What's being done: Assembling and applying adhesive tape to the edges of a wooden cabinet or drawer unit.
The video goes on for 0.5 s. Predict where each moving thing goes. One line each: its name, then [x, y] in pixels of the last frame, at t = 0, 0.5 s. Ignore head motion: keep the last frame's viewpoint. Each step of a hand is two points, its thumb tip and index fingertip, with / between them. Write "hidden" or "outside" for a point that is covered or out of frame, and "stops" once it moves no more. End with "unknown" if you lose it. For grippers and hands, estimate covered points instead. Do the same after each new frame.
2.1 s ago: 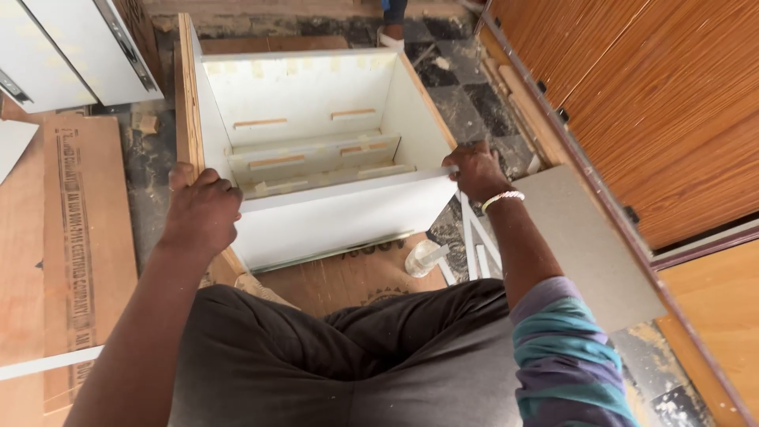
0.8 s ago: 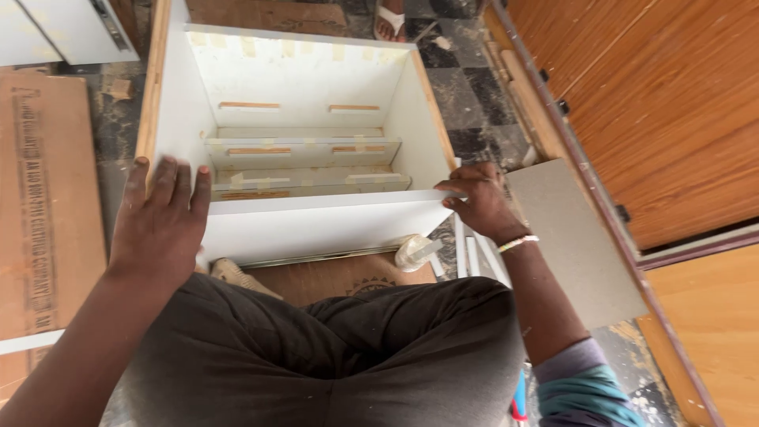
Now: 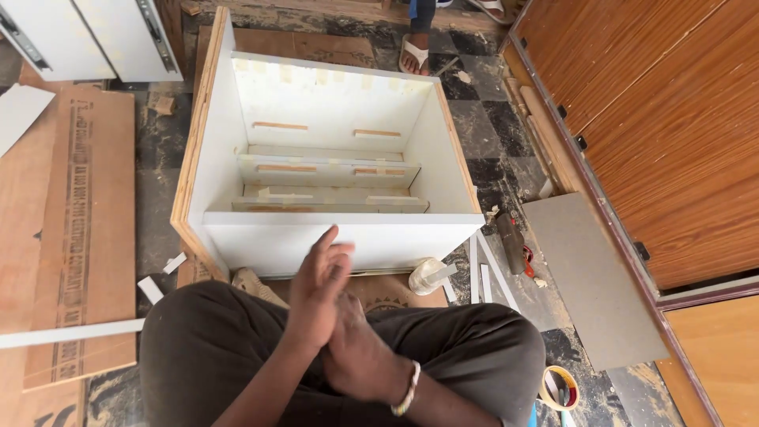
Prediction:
left hand: [349, 264]/[329, 227] [342, 254]/[353, 277]
right hand: [328, 356]/[327, 297] [325, 389]/[357, 279]

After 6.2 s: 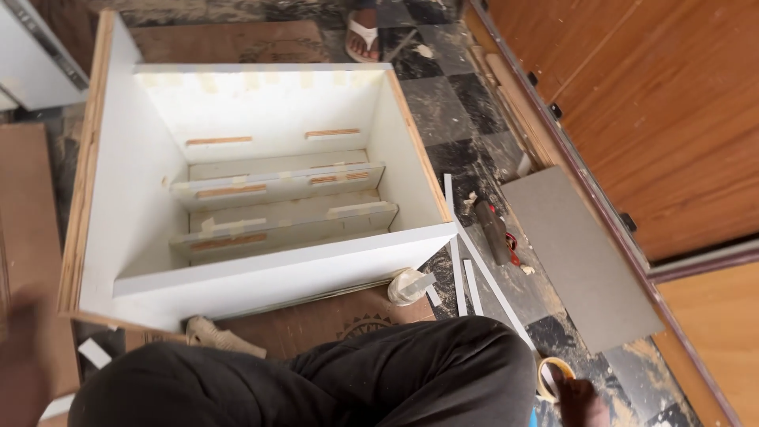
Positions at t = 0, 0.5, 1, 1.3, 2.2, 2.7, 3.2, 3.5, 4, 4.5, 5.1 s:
roll of masking tape: [555, 380] [573, 380] [604, 381] [400, 344] [172, 364] [146, 351] [143, 351] [154, 345] [148, 362] [159, 346] [171, 342]
left hand: [58, 284]/[28, 285] [92, 271]/[31, 239] [114, 290]/[70, 252] [329, 416]/[288, 344] [140, 253]/[119, 259] [160, 238]/[144, 224] [161, 242]/[149, 235] [167, 254]/[158, 235] [148, 285]/[153, 270] [139, 323]/[135, 311] [171, 307]/[160, 302]

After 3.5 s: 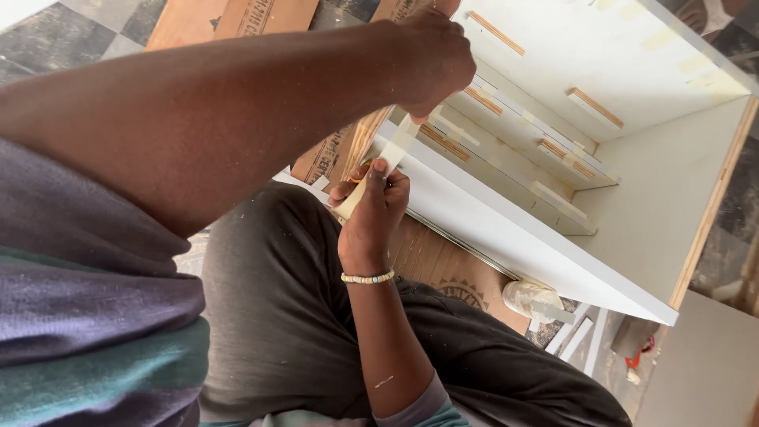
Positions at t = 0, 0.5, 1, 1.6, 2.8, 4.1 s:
roll of masking tape: [356, 190] [340, 196] [349, 187] [360, 194] [421, 321] [437, 304]
left hand: [413, 119]/[421, 96] [381, 132]/[391, 122] [365, 165]/[370, 152] [385, 169]/[386, 160] [389, 147]/[393, 141] [423, 209]/[431, 179]
right hand: [381, 155]/[365, 176] [369, 162]/[353, 176] [379, 160]/[375, 167] [369, 177]/[365, 184] [450, 306]/[446, 298] [427, 304]/[496, 285]

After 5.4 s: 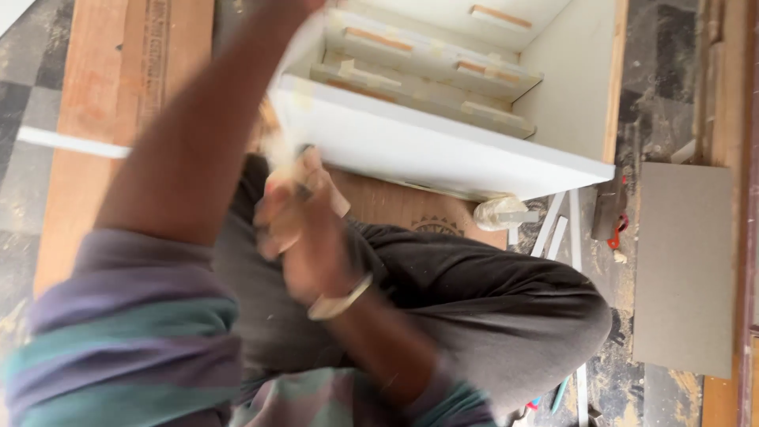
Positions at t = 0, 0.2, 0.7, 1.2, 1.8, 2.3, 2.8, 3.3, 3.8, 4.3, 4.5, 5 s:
roll of masking tape: [282, 190] [335, 157] [371, 153] [343, 162] [355, 157] [350, 161] [358, 175] [466, 221] [437, 156] [435, 160] [418, 152] [407, 171]
left hand: [390, 45]/[375, 41] [390, 9]/[357, 28] [400, 102]/[378, 94] [394, 91]/[376, 76] [390, 120]/[377, 96] [383, 127]/[373, 99] [390, 132]/[380, 101] [420, 138]/[409, 74] [434, 142]/[428, 130] [452, 123]/[435, 119] [460, 89]/[444, 84] [448, 116]/[431, 108]
right hand: [307, 178]/[318, 154] [335, 177]/[361, 137] [380, 144]/[399, 115] [373, 130]/[370, 127] [374, 131]/[373, 139] [373, 133]/[368, 138] [356, 174]/[356, 176] [456, 222]/[480, 197] [422, 157]/[504, 115] [437, 143]/[477, 113] [447, 147]/[460, 126] [436, 150]/[441, 149]

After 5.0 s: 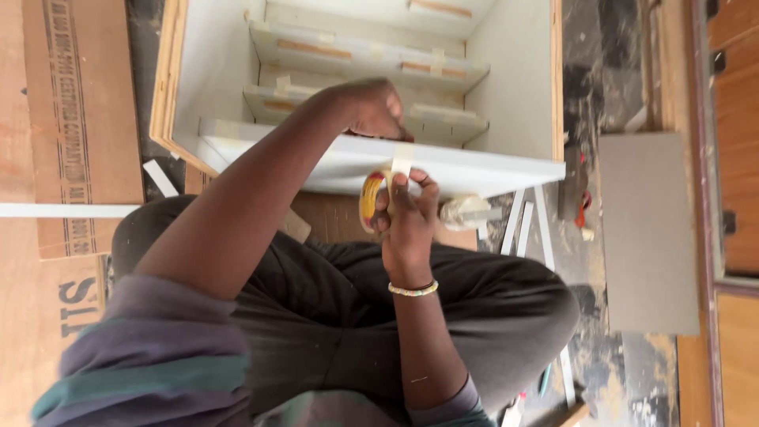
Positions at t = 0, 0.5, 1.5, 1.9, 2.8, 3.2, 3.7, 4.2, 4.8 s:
white wooden drawer unit: [368, 74] [368, 74] [372, 137] [399, 108] [336, 120] [336, 120] [336, 120] [367, 59] [373, 54]
roll of masking tape: [377, 203] [378, 209] [547, 234] [564, 223] [384, 186] [378, 203] [376, 204] [389, 199] [463, 233]
left hand: [412, 139]/[394, 130] [427, 173]/[385, 165] [407, 180]/[388, 146] [382, 166]/[358, 126] [392, 192]/[382, 155] [416, 141]/[398, 123] [421, 152]/[401, 138] [433, 172]/[412, 146] [433, 172]/[431, 145]
right hand: [402, 179]/[408, 176] [403, 179]/[394, 186] [538, 218]/[554, 213] [547, 209]/[582, 201] [371, 203]/[438, 145] [402, 183]/[420, 157] [407, 181]/[409, 181] [420, 171]/[416, 176] [395, 209]/[395, 209]

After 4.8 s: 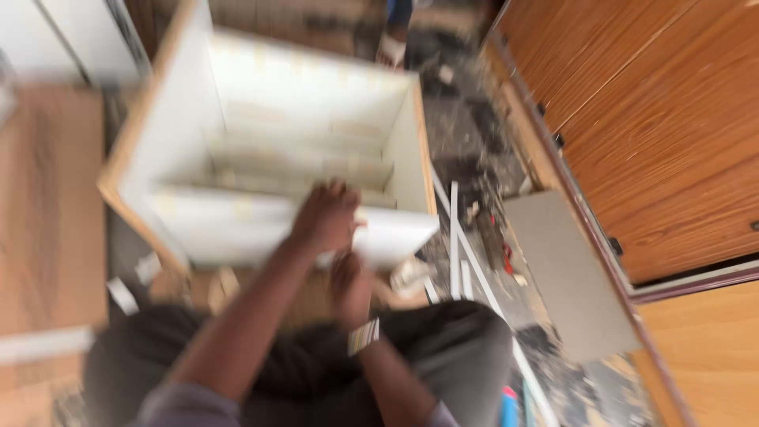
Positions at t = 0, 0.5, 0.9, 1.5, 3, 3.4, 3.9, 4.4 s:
white wooden drawer unit: [291, 157] [285, 177] stops
roll of masking tape: [395, 269] [455, 277] [405, 246] [386, 263] [418, 263] [409, 262] [382, 279] [393, 259]
left hand: [363, 231]/[355, 212] [378, 249]/[364, 195] [329, 335]/[354, 279] [344, 387]/[368, 305] [399, 314]/[418, 308] [377, 305]/[385, 310] [339, 266]/[346, 258] [370, 259]/[358, 236]
right hand: [340, 269]/[340, 269] [444, 268]/[452, 267] [406, 258]/[424, 240] [369, 300]/[386, 250] [449, 287]/[434, 249] [401, 265]/[415, 248] [379, 282]/[416, 231] [377, 279]/[383, 279]

